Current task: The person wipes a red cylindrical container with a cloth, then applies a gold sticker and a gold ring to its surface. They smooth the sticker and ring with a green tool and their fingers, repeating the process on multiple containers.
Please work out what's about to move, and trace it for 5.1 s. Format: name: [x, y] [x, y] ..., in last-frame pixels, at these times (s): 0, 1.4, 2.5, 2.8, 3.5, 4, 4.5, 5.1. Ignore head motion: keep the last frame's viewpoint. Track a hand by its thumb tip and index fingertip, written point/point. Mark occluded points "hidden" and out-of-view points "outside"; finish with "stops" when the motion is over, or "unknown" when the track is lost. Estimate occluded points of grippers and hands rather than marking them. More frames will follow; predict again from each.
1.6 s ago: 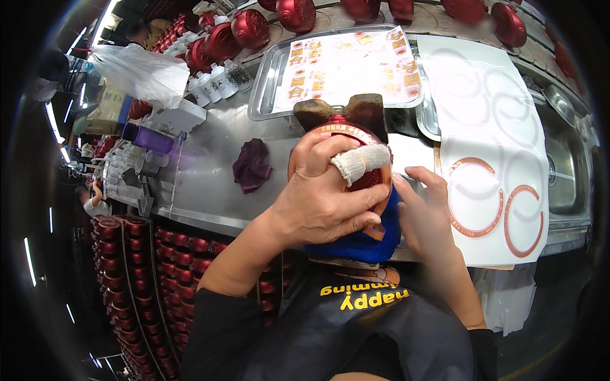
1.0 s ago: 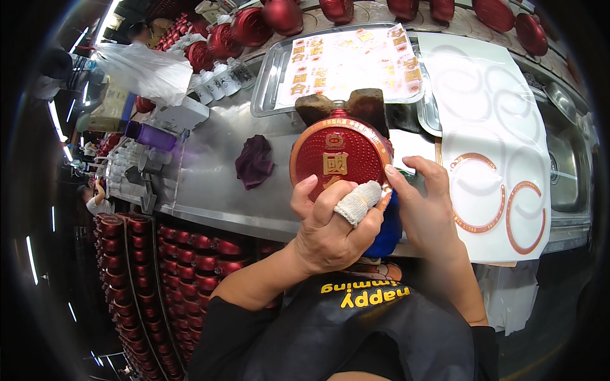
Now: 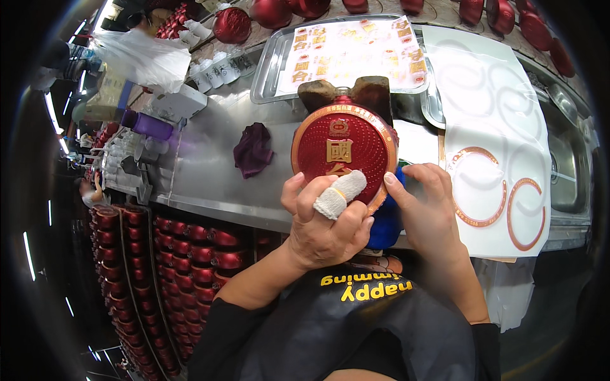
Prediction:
gold ring sticker: [344, 159] [353, 154] [364, 151] [364, 150] [367, 148] [367, 148] [367, 148] [381, 146]
left hand: [367, 217]/[359, 210] [324, 209]/[322, 203] [332, 194]/[319, 191] [330, 194]/[306, 172] [350, 194]/[298, 150] [351, 197]/[299, 151] [347, 198]/[299, 150] [351, 233]/[309, 182]
right hand: [402, 199]/[387, 175] [396, 224]/[364, 200] [398, 223]/[365, 202] [401, 222]/[366, 200] [407, 225]/[368, 200] stops

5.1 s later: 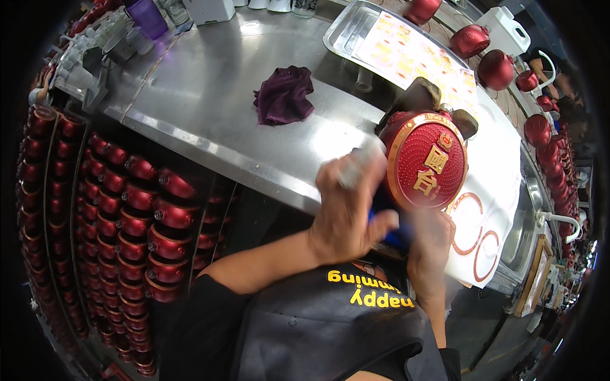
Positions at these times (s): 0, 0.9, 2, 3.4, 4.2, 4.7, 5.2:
green plastic scraper: hidden hidden [458, 173] hidden [459, 206] [445, 212] [430, 215]
left hand: [402, 234]/[391, 171] [440, 176]/[449, 121] [396, 207]/[389, 137] [388, 208]/[378, 126] [395, 196]/[365, 122] [416, 217]/[393, 129] [418, 197]/[415, 129]
right hand: [421, 238]/[414, 207] [441, 237]/[455, 211] [463, 173]/[466, 165] [398, 181]/[394, 172] [456, 201]/[459, 202] [452, 211]/[450, 208] [436, 210]/[435, 209]

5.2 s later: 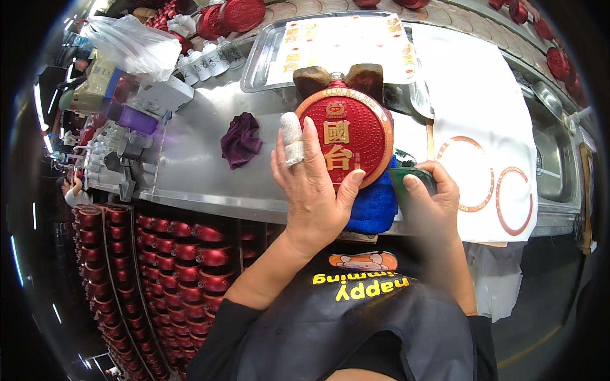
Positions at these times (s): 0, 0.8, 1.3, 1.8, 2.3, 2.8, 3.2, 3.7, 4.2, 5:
green plastic scraper: [410, 185] [414, 188] [417, 185] [418, 186] [405, 196] [412, 182] [401, 189] [387, 200] [400, 197] [406, 186]
left hand: [362, 174]/[305, 121] [301, 178]/[283, 149] [316, 197]/[301, 168] [317, 201]/[305, 172] [326, 198]/[309, 170] [363, 185]/[365, 166] [358, 186]/[357, 167] [334, 197]/[329, 178] [355, 196]/[350, 187] [369, 191]/[374, 182]
right hand: [405, 177]/[408, 177] [410, 183]/[414, 180] [414, 182]/[418, 179] [411, 184]/[415, 182] [401, 187]/[405, 185] [407, 173]/[409, 175] [397, 179]/[399, 180] [378, 192]/[386, 189] [395, 187]/[399, 190] [403, 176]/[404, 177]

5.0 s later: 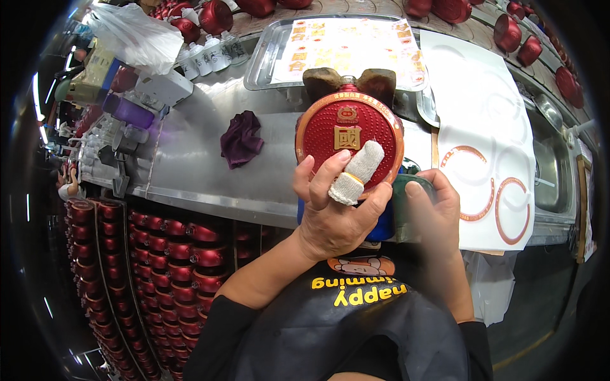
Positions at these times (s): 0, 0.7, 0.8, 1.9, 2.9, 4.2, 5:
green plastic scraper: [411, 193] [414, 188] [414, 188] [424, 179] [402, 204] [415, 170] [421, 167]
left hand: [374, 197]/[381, 189] [391, 185]/[367, 158] [390, 185]/[367, 158] [394, 174]/[379, 140] [356, 195]/[328, 152] [381, 192]/[371, 160] [394, 207]/[389, 166]
right hand: [408, 183]/[409, 184] [414, 177]/[412, 180] [413, 178]/[413, 180] [426, 170]/[425, 172] [396, 195]/[399, 195] [412, 157]/[410, 160] [422, 160]/[419, 160]

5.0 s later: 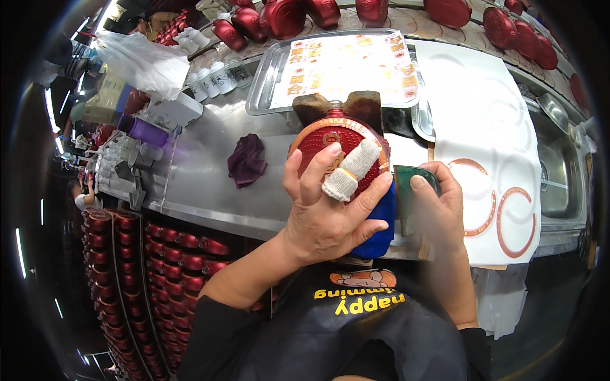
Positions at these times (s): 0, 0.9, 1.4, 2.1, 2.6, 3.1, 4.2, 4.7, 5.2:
green plastic scraper: [413, 185] [407, 179] [420, 180] [422, 182] [410, 187] [409, 202] [404, 205] [413, 194] [408, 173]
left hand: [383, 226]/[378, 186] [379, 202]/[359, 167] [380, 201]/[374, 159] [381, 207]/[376, 165] [373, 227]/[375, 187] [381, 226]/[388, 181] [365, 207]/[358, 163] [354, 212]/[341, 162] [351, 213]/[326, 160]
right hand: [413, 178]/[412, 177] [405, 169]/[403, 170] [422, 175]/[420, 173] [424, 177]/[423, 175] [411, 182]/[410, 182] [405, 194]/[404, 192] [403, 199]/[404, 196] [411, 196]/[413, 189] [399, 185]/[400, 172]

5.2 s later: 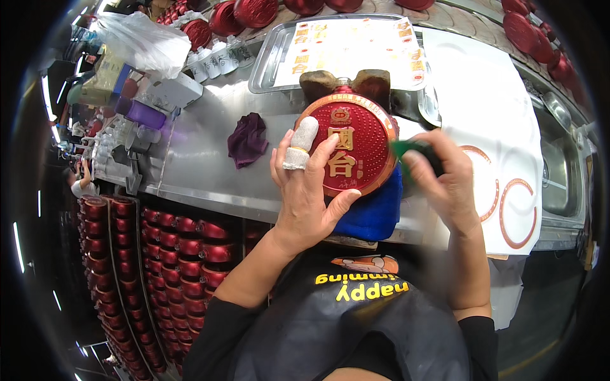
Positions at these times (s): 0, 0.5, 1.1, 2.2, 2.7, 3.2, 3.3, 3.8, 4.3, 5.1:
green plastic scraper: [416, 154] [418, 155] [425, 172] [406, 173] [406, 177] [418, 174] [422, 175] [440, 174] [415, 184] [417, 173]
left hand: [357, 193]/[333, 138] [344, 190]/[310, 139] [365, 211]/[394, 193] [337, 195]/[290, 142] [372, 245]/[347, 193] [370, 246]/[354, 195] [373, 250]/[370, 201] [397, 196]/[403, 143] [367, 226]/[385, 198] [320, 148]/[318, 100]
right hand: [407, 167]/[408, 153] [406, 160]/[409, 152] [422, 171]/[427, 166] [391, 183]/[398, 171] [397, 177]/[407, 174] [414, 173]/[417, 170] [419, 175]/[422, 171] [439, 172]/[439, 168] [413, 178]/[416, 174] [415, 168]/[418, 162]

